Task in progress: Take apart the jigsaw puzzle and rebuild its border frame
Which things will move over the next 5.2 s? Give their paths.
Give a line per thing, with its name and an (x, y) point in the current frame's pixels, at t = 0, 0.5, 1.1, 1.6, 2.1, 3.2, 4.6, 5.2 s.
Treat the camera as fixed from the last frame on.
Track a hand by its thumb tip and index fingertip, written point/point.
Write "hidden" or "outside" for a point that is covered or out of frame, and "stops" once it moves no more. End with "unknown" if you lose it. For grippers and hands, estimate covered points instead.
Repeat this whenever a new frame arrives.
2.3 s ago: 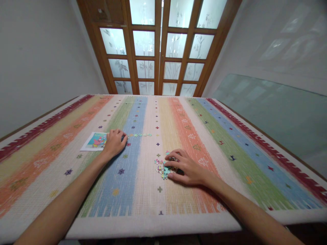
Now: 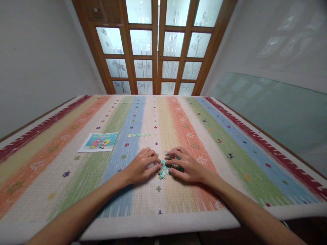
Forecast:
turquoise puzzle piece: (160, 164) (130, 143) (128, 140) stops
pale green puzzle piece: hidden hidden hidden (155, 162) (154, 169) (134, 140) stops
left hand: (160, 166)/(161, 167) (129, 145)/(129, 149) (128, 144)/(129, 144) (154, 166)/(156, 166) (154, 174)/(149, 178) (134, 143)/(135, 142) (161, 180)/(157, 182) (158, 174)/(163, 171)
right hand: (170, 171)/(164, 166) (170, 171)/(165, 168) (170, 171)/(165, 167) (167, 178)/(159, 171) (165, 182)/(155, 166) (167, 178)/(159, 169) (168, 178)/(165, 177) (168, 176)/(162, 176)

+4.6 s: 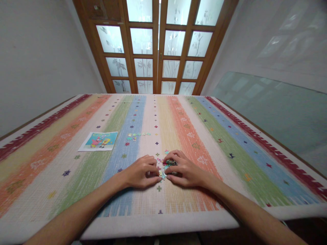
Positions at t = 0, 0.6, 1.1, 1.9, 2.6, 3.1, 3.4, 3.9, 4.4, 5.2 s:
pastel puzzle piece: hidden (161, 167) (161, 167) (147, 150) (139, 140) (132, 135) (137, 140) stops
light mint puzzle piece: hidden hidden hidden hidden hidden hidden hidden (162, 172) (157, 156) (144, 142)
left hand: (161, 179)/(157, 181) (158, 173)/(163, 171) (159, 171)/(161, 170) (145, 151)/(145, 153) (138, 140)/(138, 142) (131, 135)/(132, 137) (135, 142)/(137, 142) (162, 178)/(162, 179) (157, 158)/(156, 161) (141, 144)/(143, 144)
right hand: (168, 178)/(165, 176) (168, 176)/(162, 176) (167, 177)/(166, 176) (167, 176)/(166, 176) (167, 177)/(167, 176) (168, 177)/(167, 177) (168, 176)/(162, 172) (168, 177)/(167, 177) (168, 172)/(165, 166) (170, 169)/(165, 166)

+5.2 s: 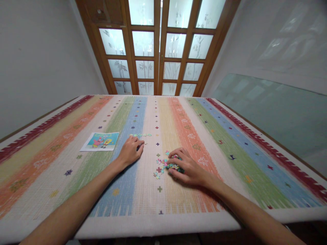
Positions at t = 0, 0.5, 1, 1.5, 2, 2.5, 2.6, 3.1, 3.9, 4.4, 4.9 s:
pastel puzzle piece: hidden hidden hidden hidden hidden hidden hidden (163, 166) (159, 156) (153, 147) (148, 139)
left hand: (142, 144)/(144, 145) (143, 142)/(141, 146) (146, 146)/(146, 143) (145, 146)/(145, 144) (157, 160)/(160, 158) (163, 166)/(167, 164) (163, 166)/(166, 166) (164, 169)/(163, 169) (158, 157)/(157, 159) (152, 153)/(152, 150) (151, 151)/(151, 144)
right hand: (170, 170)/(166, 167) (170, 170)/(166, 169) (170, 170)/(167, 169) (174, 163)/(170, 163) (173, 163)/(168, 161) (173, 164)/(170, 164) (173, 164)/(171, 165) (174, 161)/(173, 164) (172, 161)/(169, 163) (172, 161)/(172, 166) (172, 162)/(173, 167)

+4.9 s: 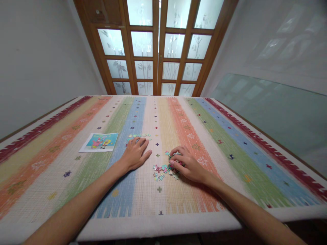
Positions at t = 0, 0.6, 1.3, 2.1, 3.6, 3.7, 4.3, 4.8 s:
teal puzzle piece: hidden hidden (164, 166) (160, 162) (127, 145) stops
left hand: (150, 151)/(150, 144) (150, 151)/(150, 143) (165, 172)/(167, 169) (159, 164)/(162, 164) (127, 145)/(125, 147) (126, 146)/(123, 148) (128, 143)/(127, 146) (158, 167)/(157, 168)
right hand: (172, 162)/(172, 168) (171, 162)/(172, 168) (171, 170)/(167, 168) (170, 173)/(167, 172) (170, 168)/(167, 167) (170, 168)/(167, 168) (169, 170)/(164, 168) (169, 169)/(167, 167)

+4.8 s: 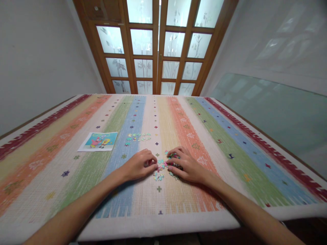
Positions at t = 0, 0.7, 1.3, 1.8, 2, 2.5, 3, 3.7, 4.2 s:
multicolored puzzle piece: hidden hidden (163, 168) (164, 168) (151, 152) (134, 144) stops
left hand: (158, 166)/(157, 167) (159, 169)/(160, 166) (162, 173)/(165, 172) (164, 172)/(164, 169) (150, 156)/(148, 153) (133, 146)/(133, 144) (134, 145)/(134, 143) (163, 169)/(165, 166) (162, 167)/(163, 167)
right hand: (169, 169)/(166, 166) (175, 163)/(171, 164) (173, 174)/(172, 173) (168, 174)/(165, 168) (170, 170)/(165, 166) (171, 170)/(167, 169) (176, 166)/(175, 165) (170, 168)/(169, 167) (168, 169)/(166, 167)

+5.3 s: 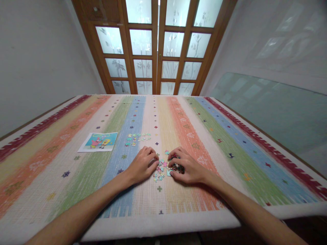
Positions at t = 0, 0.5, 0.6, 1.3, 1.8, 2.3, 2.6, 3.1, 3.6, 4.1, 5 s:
light mint puzzle piece: hidden hidden hidden (168, 178) (144, 146) (139, 143) stops
left hand: (158, 162)/(159, 163) (163, 170)/(166, 170) (166, 173)/(167, 171) (168, 179)/(168, 179) (142, 145)/(143, 146) (138, 142)/(139, 143) (147, 148)/(150, 147) (164, 167)/(170, 158) (165, 167)/(169, 162) (167, 166)/(166, 168) (164, 164)/(164, 165)
right hand: (172, 172)/(170, 170) (171, 167)/(171, 170) (171, 166)/(171, 169) (172, 162)/(170, 165) (176, 162)/(171, 166) (178, 156)/(172, 158) (173, 157)/(169, 155) (171, 159)/(171, 160) (174, 159)/(170, 161) stops

